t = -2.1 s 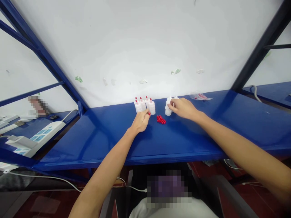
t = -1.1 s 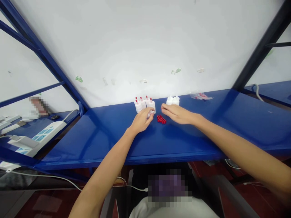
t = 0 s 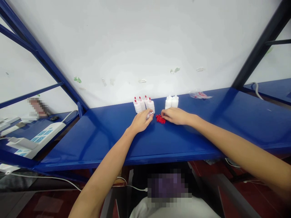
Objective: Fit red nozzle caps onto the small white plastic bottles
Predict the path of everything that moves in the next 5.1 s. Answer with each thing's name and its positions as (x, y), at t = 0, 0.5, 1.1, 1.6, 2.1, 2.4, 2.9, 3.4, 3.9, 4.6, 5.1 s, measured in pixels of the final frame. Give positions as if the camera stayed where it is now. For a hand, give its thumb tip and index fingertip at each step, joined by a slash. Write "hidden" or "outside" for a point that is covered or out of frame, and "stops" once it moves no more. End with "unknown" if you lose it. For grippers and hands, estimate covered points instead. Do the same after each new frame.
small white plastic bottle: (149, 115) (151, 116) (176, 111) hidden hidden hidden hidden hidden hidden hidden hidden
red nozzle cap: hidden hidden (150, 111) (152, 111) (158, 112) (160, 113) (164, 115) (162, 115) (161, 115) (161, 115) hidden
right hand: (163, 117)/(163, 118) (159, 114)/(159, 116) (175, 108)/(181, 111) (171, 101)/(172, 103) (158, 115)/(159, 114) (159, 111)/(164, 116) (164, 117)/(165, 118) (163, 116)/(164, 118) (162, 116)/(163, 118) (163, 116)/(164, 119) (158, 113)/(159, 116)

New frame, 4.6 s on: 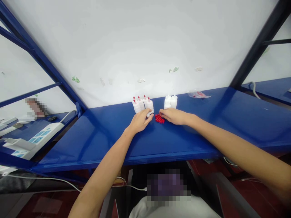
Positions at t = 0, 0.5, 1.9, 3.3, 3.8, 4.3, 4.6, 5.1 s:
small white plastic bottle: hidden hidden (135, 107) (148, 115) (148, 115) (148, 115) (153, 117) (173, 112)
red nozzle cap: hidden hidden (136, 100) hidden (163, 115) (161, 115) hidden hidden
left hand: (153, 115)/(153, 113) (157, 118)/(156, 112) (139, 106)/(136, 103) (151, 116)/(153, 112) (151, 116)/(152, 114) (152, 116)/(152, 114) (157, 119)/(156, 116) (150, 113)/(150, 119)
right hand: (162, 116)/(163, 118) (157, 112)/(158, 115) (169, 100)/(168, 99) (161, 108)/(168, 113) (165, 118)/(166, 119) (163, 117)/(164, 119) (157, 115)/(158, 116) (173, 112)/(177, 112)

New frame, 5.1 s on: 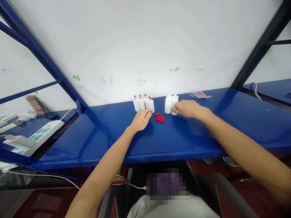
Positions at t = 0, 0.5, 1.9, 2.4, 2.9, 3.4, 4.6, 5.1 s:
small white plastic bottle: hidden (151, 116) (151, 115) (175, 110) (175, 111) hidden hidden hidden
small white plastic bottle: hidden hidden hidden hidden (150, 114) (153, 117) (153, 115) (175, 110)
red nozzle cap: (151, 112) (155, 113) (160, 113) hidden hidden hidden hidden hidden
left hand: (151, 112)/(151, 118) (155, 116)/(155, 118) (154, 116)/(154, 116) (152, 112)/(150, 118) (153, 113)/(156, 112) (157, 118)/(158, 118) (157, 117)/(157, 114) (147, 111)/(146, 118)
right hand: (174, 111)/(178, 112) (161, 112)/(164, 111) (161, 114)/(161, 115) (176, 99)/(176, 103) (175, 102)/(179, 105) (157, 114)/(163, 118) (161, 114)/(161, 114) (178, 97)/(180, 104)

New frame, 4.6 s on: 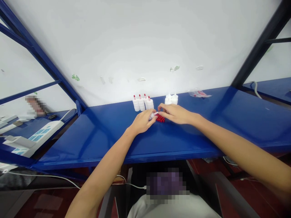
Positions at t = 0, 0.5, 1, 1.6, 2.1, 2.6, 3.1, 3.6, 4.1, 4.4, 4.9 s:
small white plastic bottle: (152, 115) (174, 109) (174, 109) hidden hidden hidden hidden hidden hidden hidden hidden
small white plastic bottle: hidden hidden (149, 113) (152, 116) (146, 112) (149, 115) (153, 118) (155, 110) (173, 107) stops
red nozzle cap: hidden hidden (152, 109) (155, 112) (161, 113) (166, 115) (161, 114) hidden hidden hidden hidden
left hand: (157, 117)/(157, 114) (146, 111)/(145, 117) (154, 115)/(154, 110) (157, 117)/(156, 117) (148, 113)/(150, 110) (153, 116)/(152, 116) (160, 123)/(159, 117) (159, 118)/(155, 109) (152, 113)/(151, 120) stops
right hand: (160, 114)/(160, 114) (177, 97)/(179, 103) (173, 103)/(177, 105) (156, 116)/(159, 118) (164, 112)/(169, 115) (167, 118)/(168, 118) (162, 116)/(163, 117) (162, 108)/(163, 112) (176, 98)/(178, 103) (175, 99)/(177, 101) (173, 99)/(175, 101)

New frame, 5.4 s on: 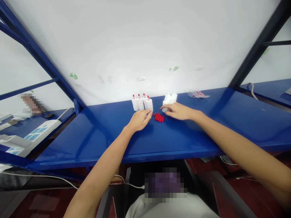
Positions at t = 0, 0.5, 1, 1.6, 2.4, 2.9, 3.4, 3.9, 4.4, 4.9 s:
small white plastic bottle: hidden (151, 115) (153, 116) (145, 110) (149, 113) (157, 110) (172, 105) (171, 105) (172, 105) hidden
red nozzle cap: hidden (155, 112) (156, 112) (160, 113) (163, 114) hidden hidden hidden hidden hidden
left hand: (152, 113)/(151, 119) (155, 117)/(156, 114) (158, 119)/(156, 117) (149, 112)/(149, 110) (153, 115)/(151, 115) (158, 117)/(155, 111) (148, 112)/(150, 108) (153, 111)/(154, 100) (149, 107)/(150, 104) (152, 108)/(151, 105)
right hand: (166, 113)/(161, 110) (156, 113)/(164, 116) (156, 114)/(160, 117) (165, 109)/(170, 114) (165, 115)/(165, 116) (161, 107)/(162, 110) (175, 94)/(176, 97) (173, 97)/(175, 100) (172, 97)/(175, 101) (168, 103)/(169, 108)

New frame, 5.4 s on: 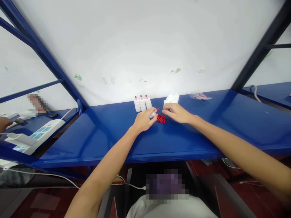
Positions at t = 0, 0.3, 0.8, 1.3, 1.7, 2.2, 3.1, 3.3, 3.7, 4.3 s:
small white plastic bottle: hidden hidden hidden hidden hidden (151, 116) (154, 116) (155, 115) (147, 111) (150, 114)
red nozzle cap: (157, 110) (159, 111) (162, 113) (165, 115) (163, 114) hidden hidden hidden hidden hidden
red nozzle cap: hidden hidden hidden hidden hidden hidden (158, 112) (161, 113) (168, 115) (167, 116)
left hand: (157, 115)/(157, 112) (159, 117)/(158, 115) (151, 112)/(152, 108) (152, 114)/(152, 110) (153, 114)/(153, 111) (159, 117)/(156, 110) (159, 117)/(159, 118) (157, 116)/(159, 115) (150, 111)/(150, 109) (155, 115)/(154, 112)
right hand: (162, 111)/(166, 115) (159, 114)/(161, 116) (164, 113)/(166, 113) (167, 116)/(166, 117) (166, 116)/(164, 118) (161, 110)/(161, 113) (159, 113)/(160, 117) (160, 110)/(165, 115) (167, 118)/(173, 120) (169, 120)/(170, 121)

